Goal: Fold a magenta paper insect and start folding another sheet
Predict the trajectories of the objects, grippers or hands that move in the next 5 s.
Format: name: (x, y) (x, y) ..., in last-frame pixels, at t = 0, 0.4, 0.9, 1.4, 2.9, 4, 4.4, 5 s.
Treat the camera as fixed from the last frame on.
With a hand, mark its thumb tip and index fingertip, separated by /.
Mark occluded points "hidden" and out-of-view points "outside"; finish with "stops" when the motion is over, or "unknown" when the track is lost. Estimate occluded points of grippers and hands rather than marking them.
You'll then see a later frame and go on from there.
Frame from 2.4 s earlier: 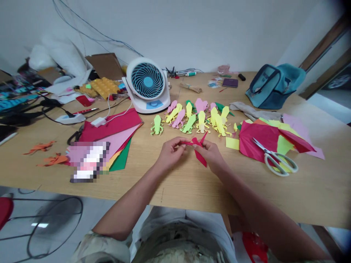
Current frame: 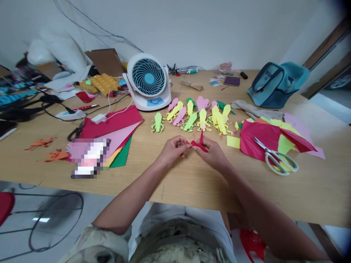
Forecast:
magenta paper insect: (199, 146) (197, 147) (198, 148) (202, 151) (198, 147) (197, 145) (197, 147) (192, 149)
left hand: (194, 145)/(188, 145) (193, 145)/(190, 143) (191, 145)/(189, 138) (187, 144)/(193, 143) (191, 145)/(187, 148) (190, 140)/(186, 146) (187, 137)/(189, 137) (192, 142)/(187, 144)
right hand: (193, 147)/(195, 149) (191, 148)/(192, 150) (190, 148)/(191, 149) (191, 147)/(193, 150) (190, 147)/(194, 149) (189, 144)/(191, 147) (193, 140)/(193, 142) (192, 142)/(194, 146)

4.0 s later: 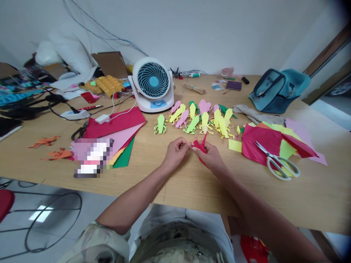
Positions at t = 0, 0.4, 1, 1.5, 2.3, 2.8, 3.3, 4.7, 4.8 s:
magenta paper insect: (200, 148) (200, 149) (195, 151) (193, 151) stops
left hand: (193, 143)/(189, 148) (191, 140)/(192, 139) (195, 144)/(190, 146) stops
right hand: (192, 146)/(194, 149) (196, 143)/(195, 144) (195, 144)/(197, 148) (195, 145)/(196, 147) (201, 144)/(198, 139) (199, 145)/(196, 144) (197, 146)/(194, 145) stops

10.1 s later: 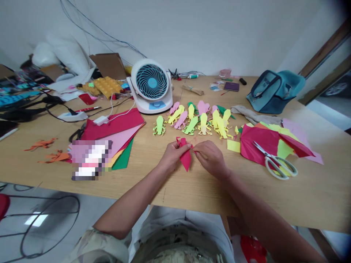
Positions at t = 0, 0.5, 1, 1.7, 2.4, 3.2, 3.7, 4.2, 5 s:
magenta paper insect: (185, 155) (185, 155) (186, 153) (185, 148) (186, 154) (185, 152) (186, 150) (187, 148) (187, 152)
right hand: (195, 151)/(191, 152) (196, 151)/(192, 152) (194, 147)/(195, 149) (194, 146)/(196, 147) (199, 147)/(194, 146) (196, 147)/(194, 147) (195, 146)/(195, 149) (197, 144)/(198, 148) (197, 144)/(198, 148)

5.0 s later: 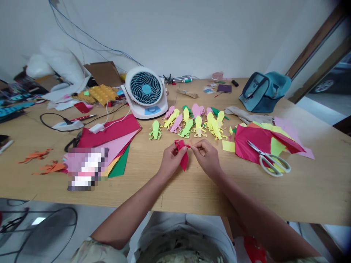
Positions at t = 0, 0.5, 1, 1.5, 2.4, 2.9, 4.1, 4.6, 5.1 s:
magenta paper insect: (183, 155) (182, 151) (187, 155) (187, 157) (184, 155) (184, 157) (191, 156) (195, 153) (195, 153)
right hand: (193, 147)/(194, 151) (192, 146)/(192, 149) (192, 144)/(191, 148) (191, 147)/(190, 144) (192, 145)/(191, 145) (195, 145)/(191, 142) (191, 146)/(194, 149) (197, 142)/(198, 146) (196, 142)/(198, 146)

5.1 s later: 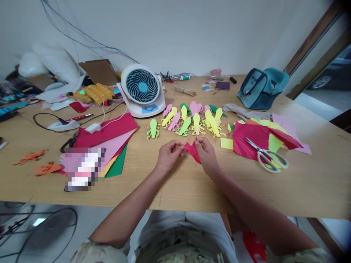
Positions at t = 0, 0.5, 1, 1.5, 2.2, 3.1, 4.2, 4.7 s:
magenta paper insect: (192, 151) (194, 150) (192, 152) (190, 157) (184, 159) (188, 157) (188, 153) (187, 151)
left hand: (186, 146)/(186, 146) (188, 149)/(188, 150) (188, 147)/(185, 145) (185, 146)/(181, 148) (182, 145)/(182, 145) (186, 152)/(181, 139) (189, 147)/(184, 149) (188, 146)/(185, 149)
right hand: (194, 140)/(196, 144) (197, 139)/(197, 142) (192, 141)/(195, 144) (190, 145)/(194, 149) (188, 146)/(191, 147) (189, 145)/(192, 150) (186, 148)/(189, 147) (187, 146)/(190, 145)

